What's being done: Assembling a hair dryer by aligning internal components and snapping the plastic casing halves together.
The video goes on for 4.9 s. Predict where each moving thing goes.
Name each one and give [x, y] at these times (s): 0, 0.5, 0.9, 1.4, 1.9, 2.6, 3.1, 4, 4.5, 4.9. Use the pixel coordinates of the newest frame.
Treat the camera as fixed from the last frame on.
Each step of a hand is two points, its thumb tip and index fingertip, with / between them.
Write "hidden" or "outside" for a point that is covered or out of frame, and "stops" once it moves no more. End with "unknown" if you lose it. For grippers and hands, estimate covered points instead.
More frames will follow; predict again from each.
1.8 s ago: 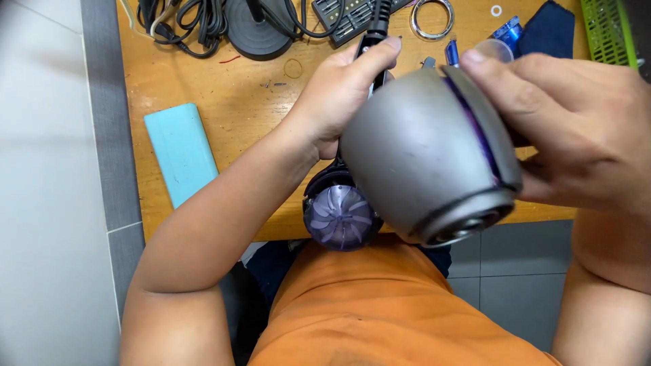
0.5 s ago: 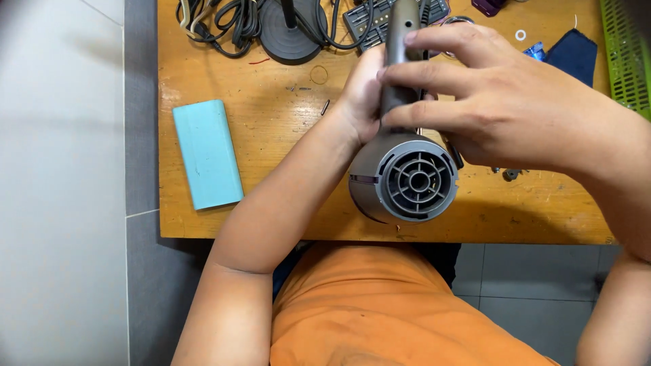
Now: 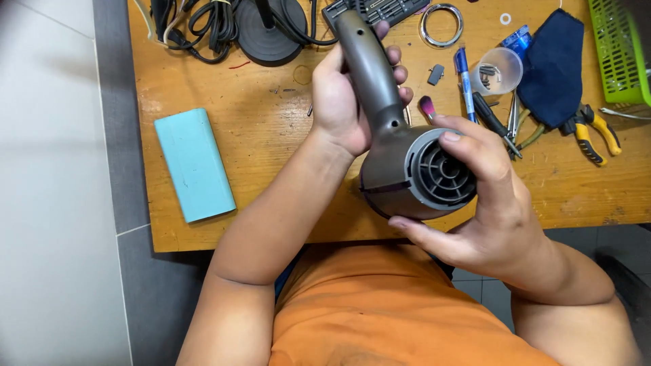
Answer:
grey hair dryer: [397, 153] [414, 161] [418, 164] [427, 158] [421, 155] [413, 151] [407, 154] [397, 198] [381, 193] [375, 208]
left hand: [353, 34]/[386, 26] [338, 40]/[410, 47] [339, 51]/[391, 31] [334, 54]/[392, 31] [324, 54]/[373, 30] [374, 74]/[389, 35] [381, 72]/[387, 49] [438, 156]/[431, 140] [415, 146]/[402, 136] [418, 126]/[411, 110]
right hand: [392, 225]/[446, 141] [418, 233]/[481, 163] [423, 239]/[493, 169] [442, 222]/[506, 150] [431, 220]/[502, 152] [436, 203]/[478, 129] [434, 205]/[455, 125] [414, 194]/[428, 93] [376, 205]/[365, 156] [375, 210]/[366, 133]

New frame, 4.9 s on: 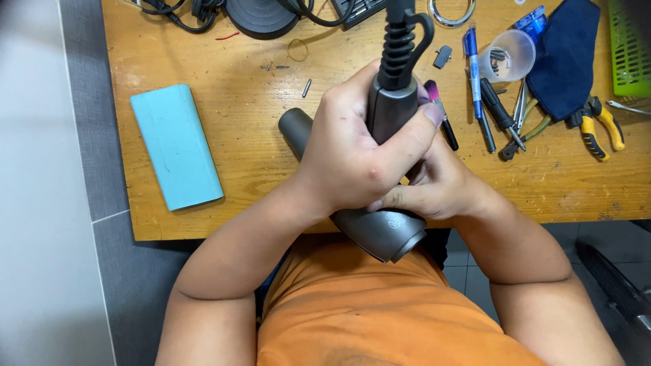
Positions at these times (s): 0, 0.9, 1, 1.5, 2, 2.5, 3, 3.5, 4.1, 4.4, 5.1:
grey hair dryer: [376, 203] [390, 162] [381, 155] [342, 124] [339, 142] [306, 148] [321, 165] [322, 129] [326, 108] [297, 81] [309, 92]
left hand: [432, 113]/[423, 94] [387, 214]/[357, 134] [384, 217]/[338, 117] [355, 194]/[283, 94] [355, 204]/[287, 110] [330, 228]/[280, 126] [324, 211]/[296, 102] [298, 180]/[302, 71] [308, 148]/[318, 59] [264, 79]/[299, 58] [282, 89]/[297, 27]
right hand: [374, 204]/[367, 118] [411, 89]/[391, 70] [406, 80]/[391, 63] [388, 71]/[386, 47] [384, 95]/[376, 57] [375, 128]/[405, 100] [388, 79]/[404, 102] [380, 190]/[358, 150] [361, 171]/[336, 149] [383, 81]/[386, 148] [364, 76]/[405, 123]

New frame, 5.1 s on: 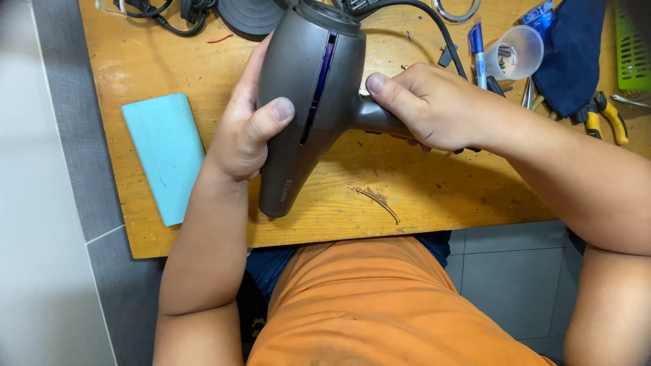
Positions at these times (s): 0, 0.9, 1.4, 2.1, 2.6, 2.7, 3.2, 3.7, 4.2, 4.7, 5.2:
grey hair dryer: [313, 102] [330, 116] [321, 127] [314, 145] [338, 156] [329, 155] [331, 161] [324, 156] [328, 126] [312, 87] [308, 79]
left hand: [289, 105]/[299, 31] [319, 117]/[320, 58] [318, 180]/[288, 51] [327, 207]/[254, 96] [354, 220]/[286, 114] [347, 220]/[281, 110] [371, 212]/[334, 121] [360, 202]/[318, 117] [338, 162]/[286, 69] [326, 103]/outside [320, 89]/outside
right hand: [370, 81]/[413, 129] [393, 153]/[384, 118] [369, 160]/[374, 115] [389, 156]/[432, 89] [379, 173]/[396, 118] [376, 172]/[386, 122] [399, 155]/[403, 106] [431, 127]/[441, 111] [429, 101]/[421, 71] [439, 50]/[417, 38] [411, 63]/[410, 24]

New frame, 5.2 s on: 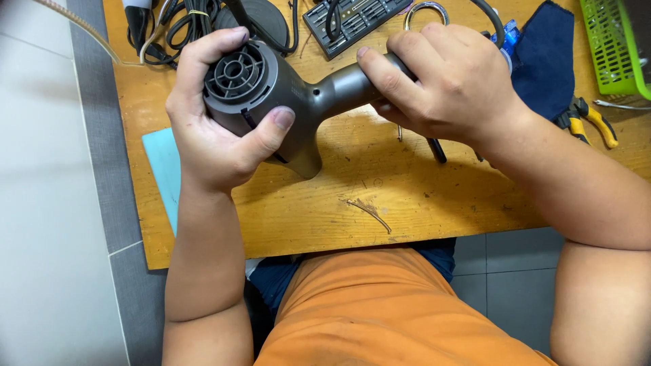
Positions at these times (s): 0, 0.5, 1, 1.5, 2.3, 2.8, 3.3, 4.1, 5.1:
grey hair dryer: [280, 102] [278, 100] [306, 187] [315, 207] [315, 211] stops
left hand: [285, 108]/[240, 36] [281, 92]/[242, 24] [288, 136]/[291, 126] [284, 165]/[298, 152] [287, 170]/[302, 156] [287, 169]/[302, 154] [287, 170]/[301, 156] stops
right hand: [371, 84]/[364, 53] [388, 58]/[360, 42] [375, 173]/[363, 138] [392, 184]/[363, 159] [387, 187]/[360, 159] [387, 186]/[363, 159] [379, 196]/[364, 161] [387, 198]/[360, 161] [342, 212]/[377, 170]

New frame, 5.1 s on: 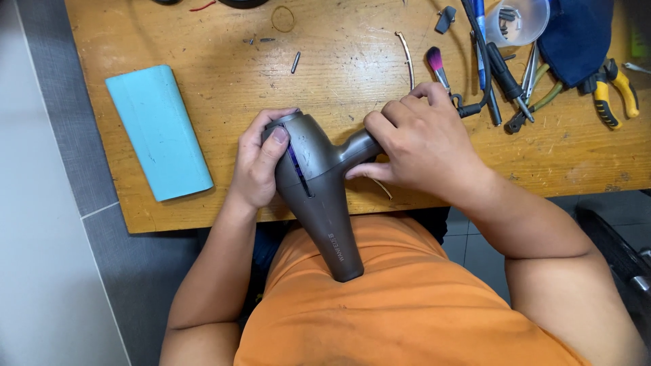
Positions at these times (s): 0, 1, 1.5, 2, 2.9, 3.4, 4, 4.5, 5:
right hand: [343, 176]/[385, 131] [352, 171]/[375, 124] [349, 168]/[368, 122] [347, 168]/[372, 128] [393, 148]/[387, 110] [351, 167]/[393, 122] [369, 161]/[380, 110] [368, 154]/[385, 108] [385, 152]/[381, 111]

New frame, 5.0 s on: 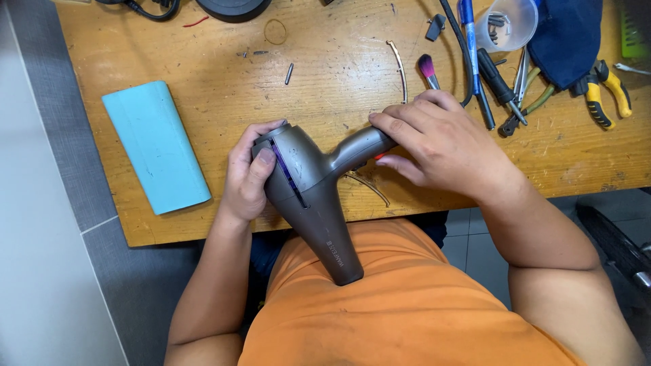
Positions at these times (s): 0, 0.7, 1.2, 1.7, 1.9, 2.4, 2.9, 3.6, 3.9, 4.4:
grey hair dryer: [306, 186] [305, 187] [305, 186] [306, 186] [307, 185] [306, 186] [307, 185] [311, 185] [274, 138] [223, 123]
left hand: [272, 152]/[283, 126] [271, 150]/[282, 127] [271, 151]/[282, 127] [272, 151]/[283, 127] [272, 151]/[283, 127] [271, 150]/[283, 125] [273, 151]/[285, 125] [300, 232]/[327, 185] [251, 195]/[267, 112] [241, 158]/[235, 84]
right hand: [377, 159]/[371, 120] [363, 161]/[374, 117] [353, 169]/[375, 119] [359, 164]/[373, 121] [368, 167]/[371, 120] [382, 156]/[370, 120] [385, 156]/[370, 123] [388, 155]/[388, 116] [381, 122]/[389, 81] [426, 149]/[434, 121]

